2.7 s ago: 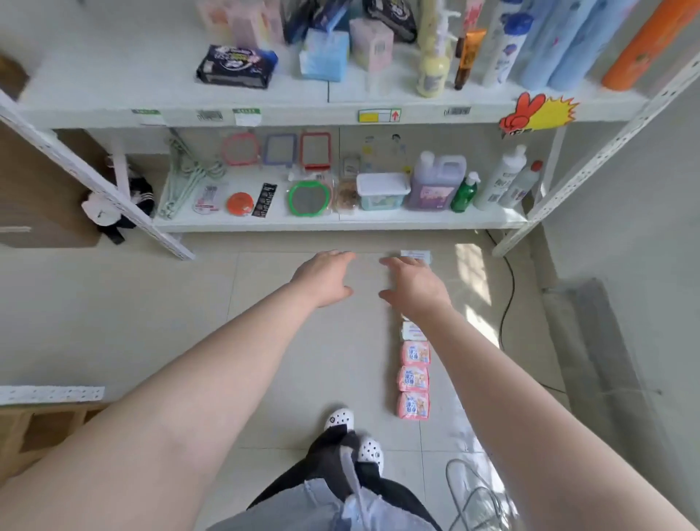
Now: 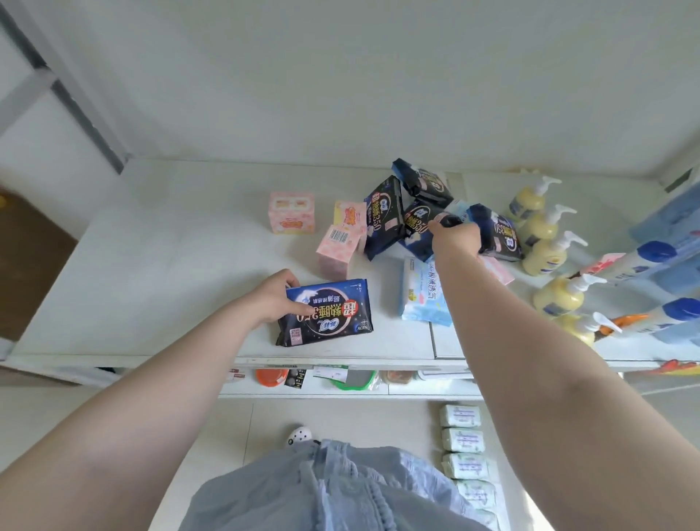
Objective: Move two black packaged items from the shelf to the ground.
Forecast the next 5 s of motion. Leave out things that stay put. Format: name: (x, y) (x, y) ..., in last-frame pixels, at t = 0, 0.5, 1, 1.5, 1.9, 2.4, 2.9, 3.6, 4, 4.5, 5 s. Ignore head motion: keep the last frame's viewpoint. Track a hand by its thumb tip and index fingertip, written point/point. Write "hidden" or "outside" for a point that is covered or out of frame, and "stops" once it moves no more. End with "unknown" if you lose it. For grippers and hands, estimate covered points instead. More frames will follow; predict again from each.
black and blue sanitary pad pack: (326, 312) (355, 351) outside outside outside outside (430, 491) (414, 458) (429, 453) stops
black sanitary pad pack: (422, 228) (452, 299) outside outside outside outside (434, 477) (413, 446) (429, 441) stops
left hand: (311, 313)/(298, 292) (331, 324)/(333, 308) (272, 507)/(261, 486) outside outside outside (418, 482)/(414, 468) (401, 452)/(396, 445) (415, 444)/(416, 437) (418, 443)/(406, 429) (420, 467)/(410, 455)
right hand: (433, 221)/(439, 229) (471, 286)/(474, 289) outside/(351, 523) outside outside outside (440, 476)/(444, 476) (412, 454)/(415, 457) (427, 449)/(429, 450) (428, 451)/(430, 461) (439, 479)/(439, 484)

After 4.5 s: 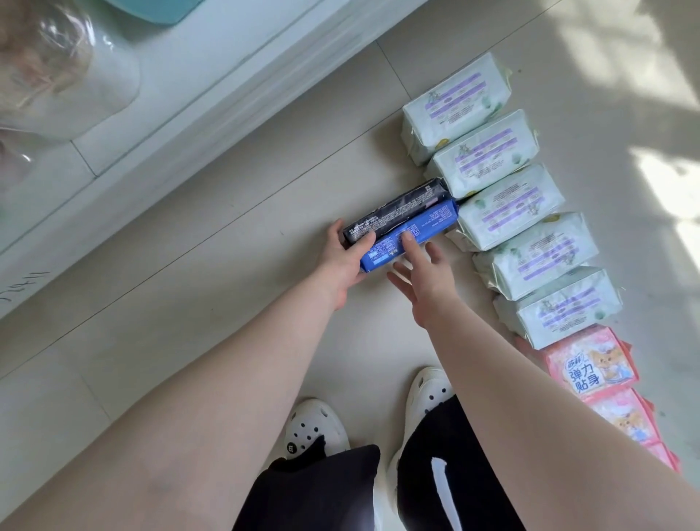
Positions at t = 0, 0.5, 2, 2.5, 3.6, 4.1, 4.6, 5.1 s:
left hand: (374, 233)/(344, 220) (367, 317)/(337, 292) unknown
right hand: (403, 234)/(423, 244) (439, 310)/(447, 308) unknown

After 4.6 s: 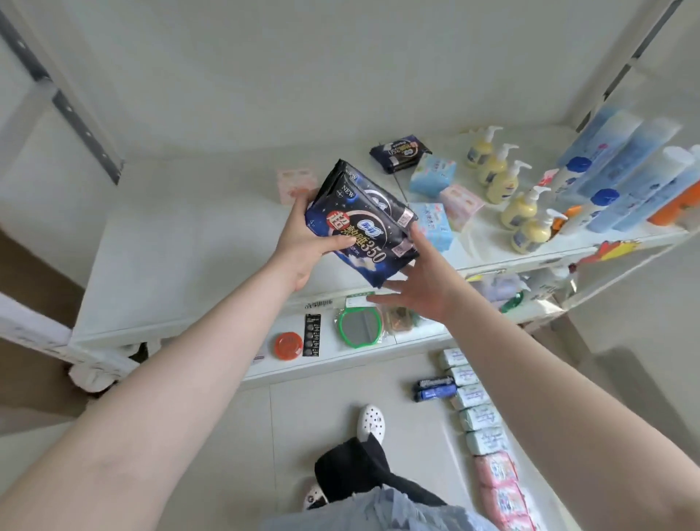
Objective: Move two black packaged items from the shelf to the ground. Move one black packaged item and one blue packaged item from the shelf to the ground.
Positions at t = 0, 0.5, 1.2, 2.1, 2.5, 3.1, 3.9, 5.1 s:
black sanitary pad pack: (359, 232) (519, 422) outside (468, 429) (438, 421) stops
black sanitary pad pack: (375, 197) (537, 395) (604, 510) (470, 414) (439, 410) (442, 405) stops
left hand: (353, 247)/(329, 198) (520, 451)/(495, 378) (580, 512)/(551, 488) (452, 421)/(447, 414) (425, 412)/(421, 411) (429, 410)/(416, 405) (429, 409)/(423, 411) (459, 423)/(456, 388)
right hand: (407, 224)/(383, 240) (562, 397)/(531, 400) (623, 510)/(614, 511) (477, 412)/(476, 421) (444, 416)/(450, 414) (440, 417)/(445, 419) (445, 415)/(450, 425) (509, 416)/(501, 383)

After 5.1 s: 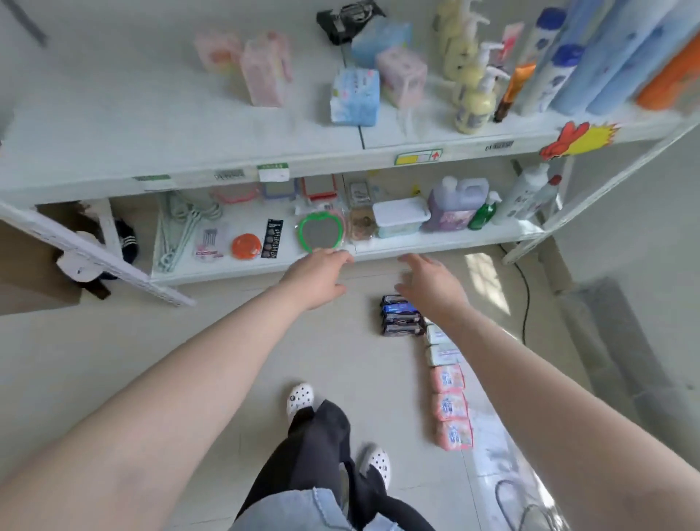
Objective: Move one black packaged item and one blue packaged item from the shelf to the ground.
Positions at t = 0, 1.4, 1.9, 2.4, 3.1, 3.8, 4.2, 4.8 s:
black sanitary pad pack: (350, 21) (350, 21) (351, 14) (361, 36) outside outside (229, 90) (371, 303)
light blue sanitary pad pack: (380, 39) (380, 39) (375, 38) (382, 52) outside (287, 74) (329, 151) (485, 329)
left hand: (344, 286)/(351, 256) (218, 26)/(215, 1) outside (345, 13)/(327, 5) outside (161, 5)/outside (203, 98)/(195, 93) (391, 348)/(376, 336)
right hand: (398, 285)/(401, 255) (273, 29)/(290, 1) (358, 12)/outside (373, 28)/(396, 41) outside (249, 48)/(276, 72) (305, 139)/(326, 154) (500, 352)/(488, 350)

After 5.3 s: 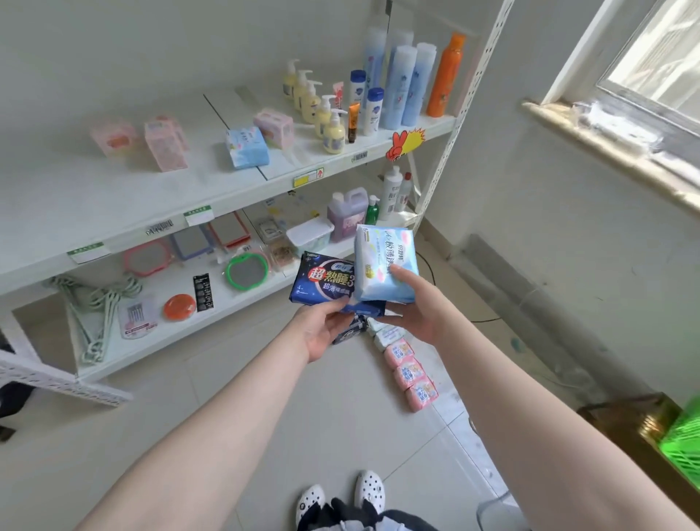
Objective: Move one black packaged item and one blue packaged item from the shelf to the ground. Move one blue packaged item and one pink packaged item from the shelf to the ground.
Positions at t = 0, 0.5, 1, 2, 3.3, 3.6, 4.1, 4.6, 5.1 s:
black sanitary pad pack: (328, 282) (369, 280) (357, 291) (353, 341) stops
light blue sanitary pad pack: (385, 264) (407, 255) (424, 295) (360, 358) (359, 347) stops
left hand: (349, 301)/(347, 295) (349, 265)/(351, 270) (340, 293)/(332, 289) (350, 347)/(345, 342) (351, 348)/(338, 351) (355, 341)/(341, 339) (337, 244)/(320, 213) (206, 191)/(202, 155) (220, 142)/(213, 123)
right hand: (386, 272)/(384, 272) (411, 259)/(407, 264) (427, 305)/(426, 294) (358, 362)/(370, 355) (363, 349)/(372, 354) (371, 331)/(376, 333) (358, 228)/(345, 209) (255, 171)/(246, 144) (260, 142)/(262, 122)

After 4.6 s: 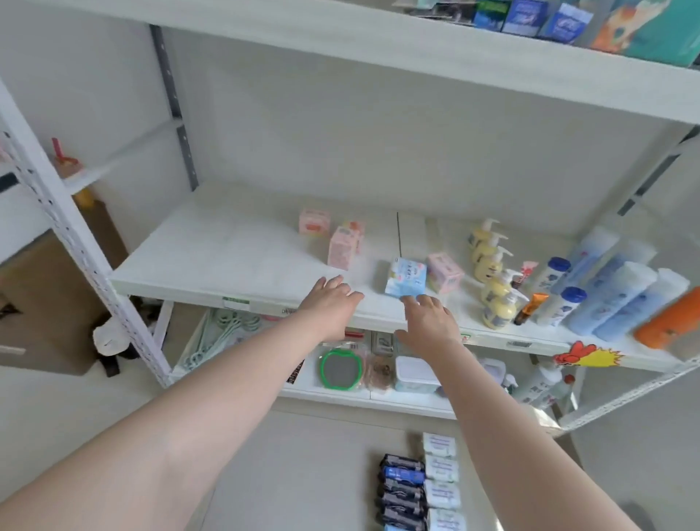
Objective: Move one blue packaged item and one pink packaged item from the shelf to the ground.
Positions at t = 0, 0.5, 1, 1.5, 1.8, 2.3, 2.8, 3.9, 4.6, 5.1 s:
light blue sanitary pad pack: (406, 278) (406, 278) (408, 279) (396, 276) (391, 261) (358, 290) (403, 423) outside outside outside
small pink pack: (444, 273) (444, 273) (441, 268) (438, 263) (429, 257) (408, 341) outside outside outside outside
left hand: (343, 323)/(360, 289) (384, 275)/(388, 255) (415, 268)/(406, 257) (399, 273)/(390, 253) (392, 262)/(387, 247) (355, 295)/(348, 281) (398, 440)/(387, 412) outside outside outside
right hand: (398, 329)/(404, 298) (420, 291)/(432, 272) (441, 269)/(463, 264) (432, 260)/(451, 264) (433, 250)/(448, 256) (419, 330)/(417, 352) (463, 527)/outside outside outside outside

